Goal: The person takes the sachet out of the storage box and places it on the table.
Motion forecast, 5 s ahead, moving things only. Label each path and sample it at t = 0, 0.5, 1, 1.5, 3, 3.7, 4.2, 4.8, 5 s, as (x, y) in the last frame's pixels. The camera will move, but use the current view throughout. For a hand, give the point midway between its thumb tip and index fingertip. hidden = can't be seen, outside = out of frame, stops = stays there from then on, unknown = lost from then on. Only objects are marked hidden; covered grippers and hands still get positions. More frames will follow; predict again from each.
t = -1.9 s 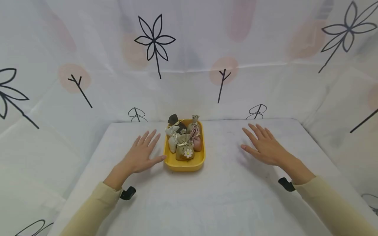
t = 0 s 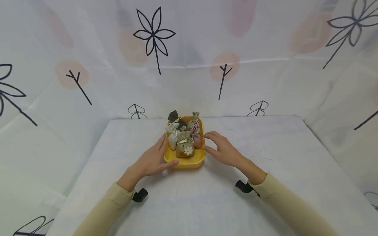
khaki sachet with white flower: (185, 146) (185, 146) (184, 146) (184, 147) (199, 141) (219, 139) (230, 136) (239, 131) (240, 130)
right hand: (208, 142) (197, 144) (191, 143) (191, 145) (209, 138) (229, 137) (240, 134) (250, 127) (251, 127)

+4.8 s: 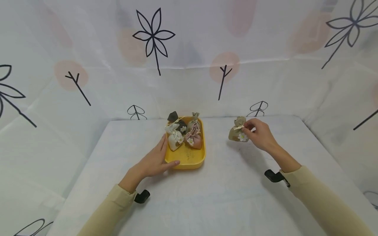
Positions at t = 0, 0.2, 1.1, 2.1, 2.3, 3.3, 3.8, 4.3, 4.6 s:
khaki sachet with white flower: (239, 131) (240, 130) (245, 125) (246, 128) stops
right hand: (250, 128) (251, 127) (256, 122) (260, 124) (261, 125) (243, 131) (233, 135) (221, 136) (215, 135)

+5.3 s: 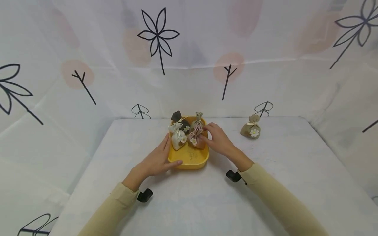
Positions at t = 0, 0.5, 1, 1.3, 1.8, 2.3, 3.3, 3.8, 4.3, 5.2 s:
pink sachet with white flower: (197, 138) (196, 137) (196, 137) (196, 136) (196, 135) (198, 136) (204, 137) (214, 135) (223, 132) (230, 127)
right hand: (206, 134) (201, 136) (202, 136) (201, 133) (202, 133) (205, 135) (212, 135) (222, 134) (231, 129) (239, 123)

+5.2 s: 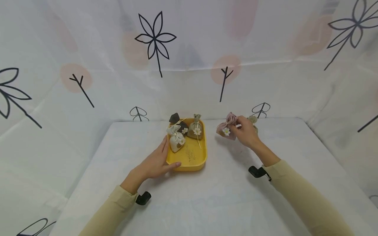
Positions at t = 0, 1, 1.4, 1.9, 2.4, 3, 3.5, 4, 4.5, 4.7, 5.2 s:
right hand: (236, 124) (237, 127) (237, 128) (239, 127) (243, 130) (240, 133) (231, 133) (221, 133) (214, 134) (213, 135) (206, 135)

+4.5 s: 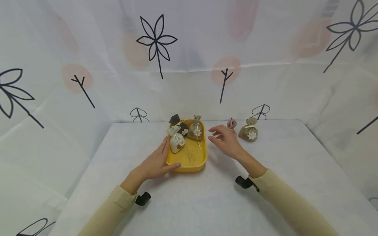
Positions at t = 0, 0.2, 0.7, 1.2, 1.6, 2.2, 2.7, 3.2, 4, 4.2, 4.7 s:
right hand: (214, 135) (213, 136) (206, 136) (199, 137) (194, 137) (187, 135) (185, 136) (183, 138) stops

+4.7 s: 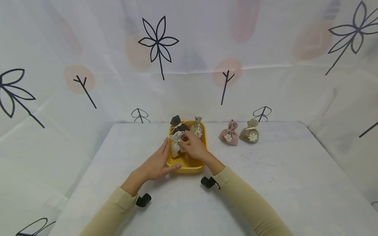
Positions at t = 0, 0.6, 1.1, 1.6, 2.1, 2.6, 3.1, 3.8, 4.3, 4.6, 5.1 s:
white sachet with flower: (177, 144) (178, 140) (183, 139) (191, 139) (199, 140) (207, 141) (215, 141) (227, 141) (237, 142) (242, 141) (245, 142)
right hand: (185, 142) (186, 138) (192, 138) (201, 138) (209, 139) (218, 139) (225, 139) (239, 140) (248, 140) (253, 140) (257, 139)

